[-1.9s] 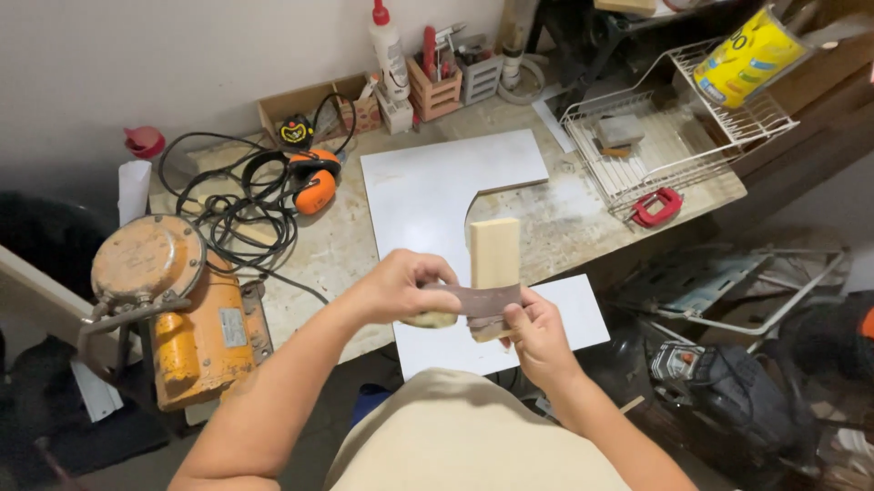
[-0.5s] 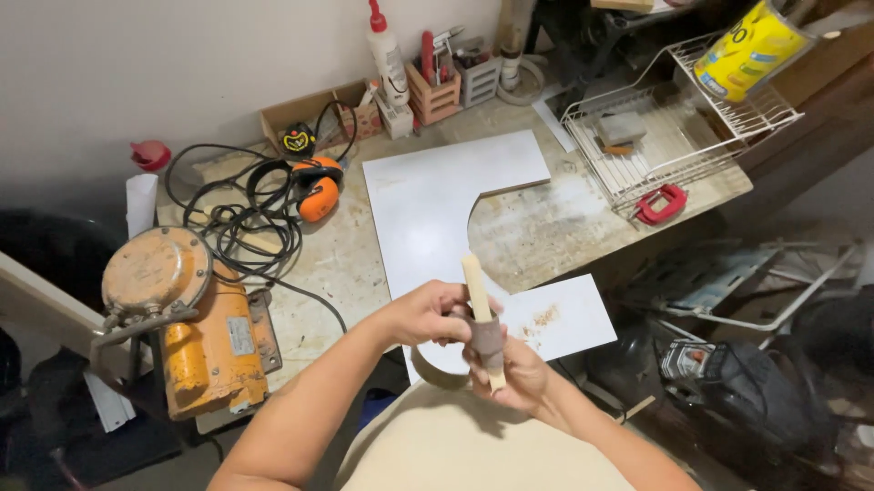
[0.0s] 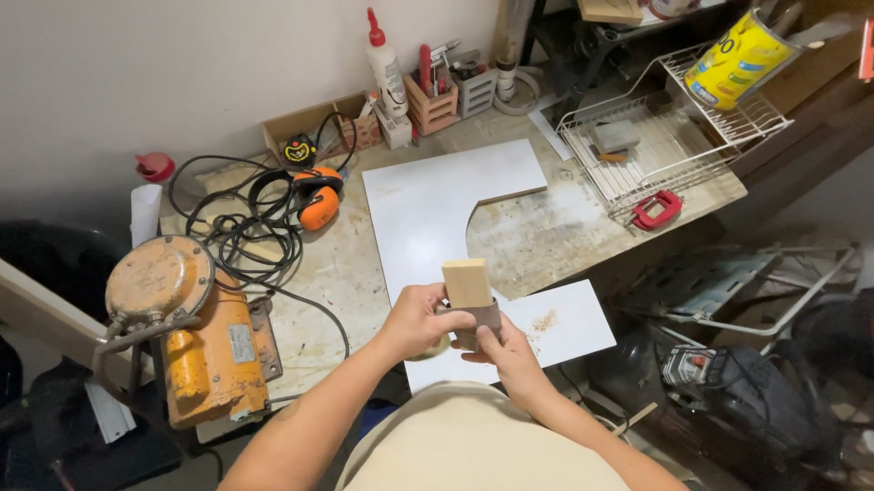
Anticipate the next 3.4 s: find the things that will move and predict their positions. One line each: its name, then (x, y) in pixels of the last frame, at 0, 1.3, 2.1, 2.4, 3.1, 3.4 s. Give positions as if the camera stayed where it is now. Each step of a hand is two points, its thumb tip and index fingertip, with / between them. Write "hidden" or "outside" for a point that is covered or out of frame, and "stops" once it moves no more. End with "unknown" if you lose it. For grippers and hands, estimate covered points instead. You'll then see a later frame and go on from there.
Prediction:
small wooden block: (471, 300) (516, 299) (526, 264) (526, 279) (498, 291) (481, 298)
brown sandpaper strip: (472, 319) (492, 319) (510, 279) (502, 297) (493, 310) (477, 314)
left hand: (468, 318)/(474, 310) (411, 331)/(414, 292) (489, 340)/(481, 291) (406, 303)/(415, 265) (475, 322)/(466, 321) (460, 323)/(449, 314)
right hand: (480, 327)/(465, 311) (522, 320)/(502, 304) (530, 282)/(525, 274) (529, 295)/(518, 288) (497, 314)/(488, 305) (483, 318)/(470, 311)

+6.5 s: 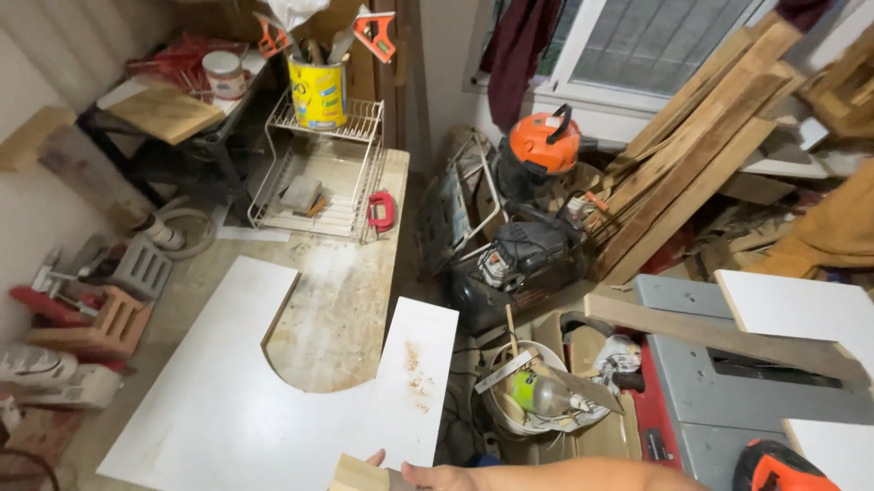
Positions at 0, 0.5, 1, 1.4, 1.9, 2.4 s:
small wooden block: (366, 480) (408, 438) (454, 394) (483, 394) (441, 415) (369, 472)
brown sandpaper strip: (399, 481) (420, 441) (465, 398) (493, 394) (447, 417) (378, 475)
white U-shaped board: (246, 416) (246, 416) (246, 416) (246, 416) (246, 416) (310, 456)
left hand: outside/(406, 452) (407, 453)/(395, 471) (463, 407)/(453, 418) (488, 383)/(470, 361) (443, 408)/(434, 389) (394, 460)/(377, 454)

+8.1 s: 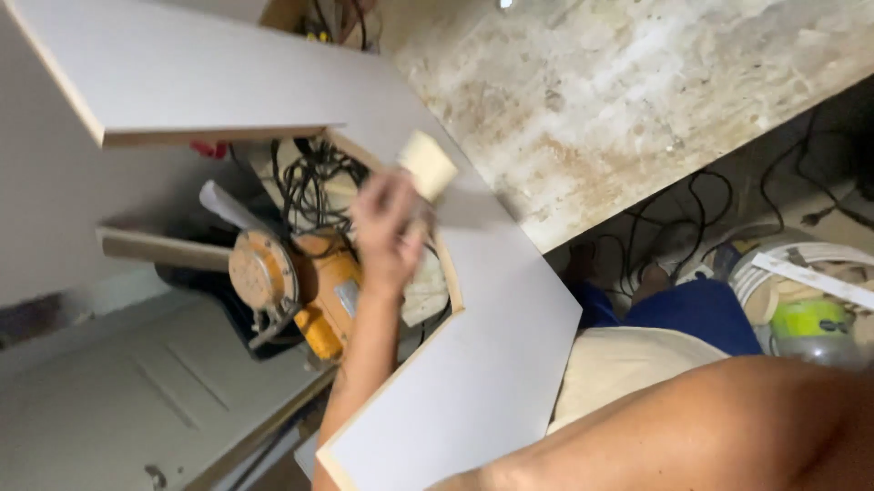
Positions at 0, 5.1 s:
small wooden block: (417, 184) (466, 254)
brown sandpaper strip: (414, 215) (443, 261)
left hand: (424, 212)/(412, 180) (435, 234)/(444, 250)

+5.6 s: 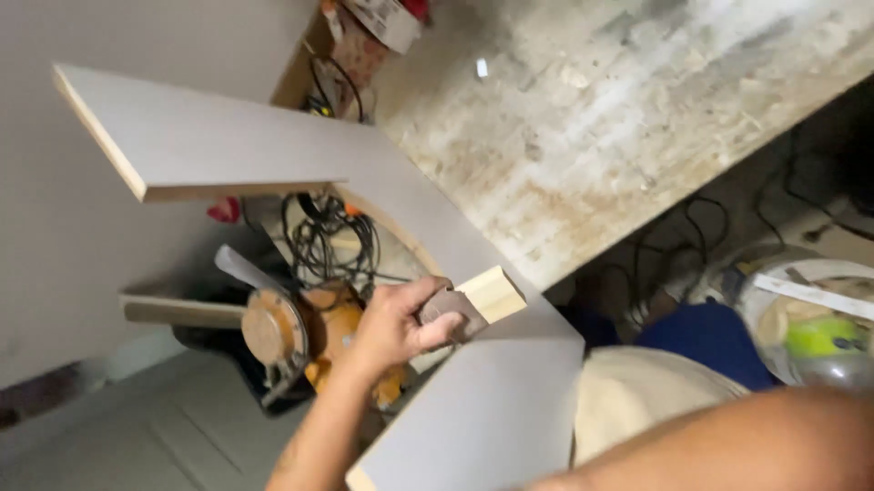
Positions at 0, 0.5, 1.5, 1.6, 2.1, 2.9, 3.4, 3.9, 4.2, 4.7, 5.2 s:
small wooden block: (471, 306) (392, 288) (411, 164) (444, 201) (421, 166) (437, 211) (442, 202) (489, 231) (483, 229) (436, 204) (503, 232)
brown sandpaper strip: (451, 314) (402, 301) hidden hidden hidden (442, 223) (447, 207) (443, 209) (441, 210) (438, 211) hidden
white U-shaped board: hidden (373, 326) (466, 260) (489, 262) (473, 253) (408, 248) (396, 257) (410, 271) (412, 266) (442, 306) (409, 296)
left hand: (447, 300)/(441, 277) (373, 302)/(387, 284) (418, 171)/(408, 168) (444, 209)/(441, 207) (408, 175)/(418, 174) (449, 229)/(429, 221) (454, 219)/(435, 202) (484, 234)/(470, 222) (473, 231)/(469, 225) (460, 215)/(418, 207) (490, 235)/(484, 228)

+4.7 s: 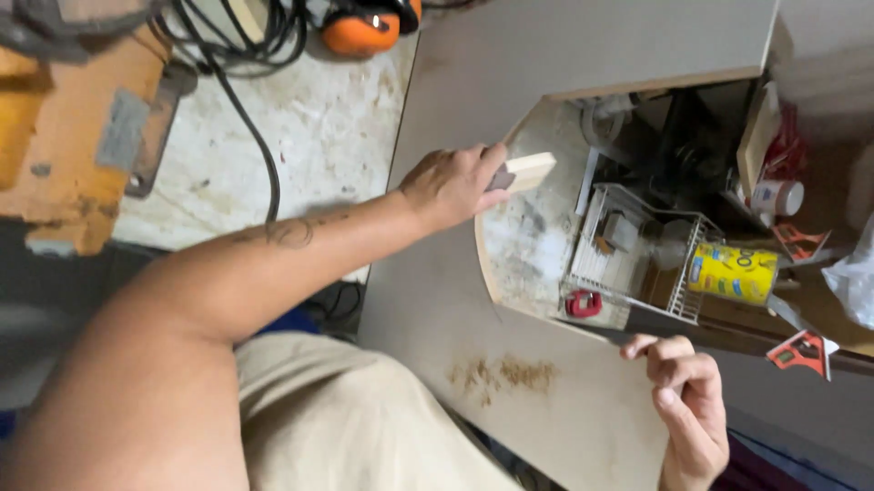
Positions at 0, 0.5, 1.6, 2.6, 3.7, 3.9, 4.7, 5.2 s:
small wooden block: (511, 176) (527, 246) (525, 248) (513, 244) (516, 225) (570, 131) (533, 180) (531, 194)
brown sandpaper strip: (500, 177) hidden hidden hidden (500, 225) hidden hidden hidden
white U-shaped board: (434, 235) (428, 197) (431, 192) (434, 190) (444, 161) (437, 209) (439, 209) (440, 221)
left hand: (505, 199)/(496, 156) (509, 234)/(507, 224) (510, 255)/(508, 235) (496, 244)/(489, 222) (502, 214)/(507, 209) (541, 114)/(546, 121) (521, 171)/(525, 173) (520, 194)/(522, 193)

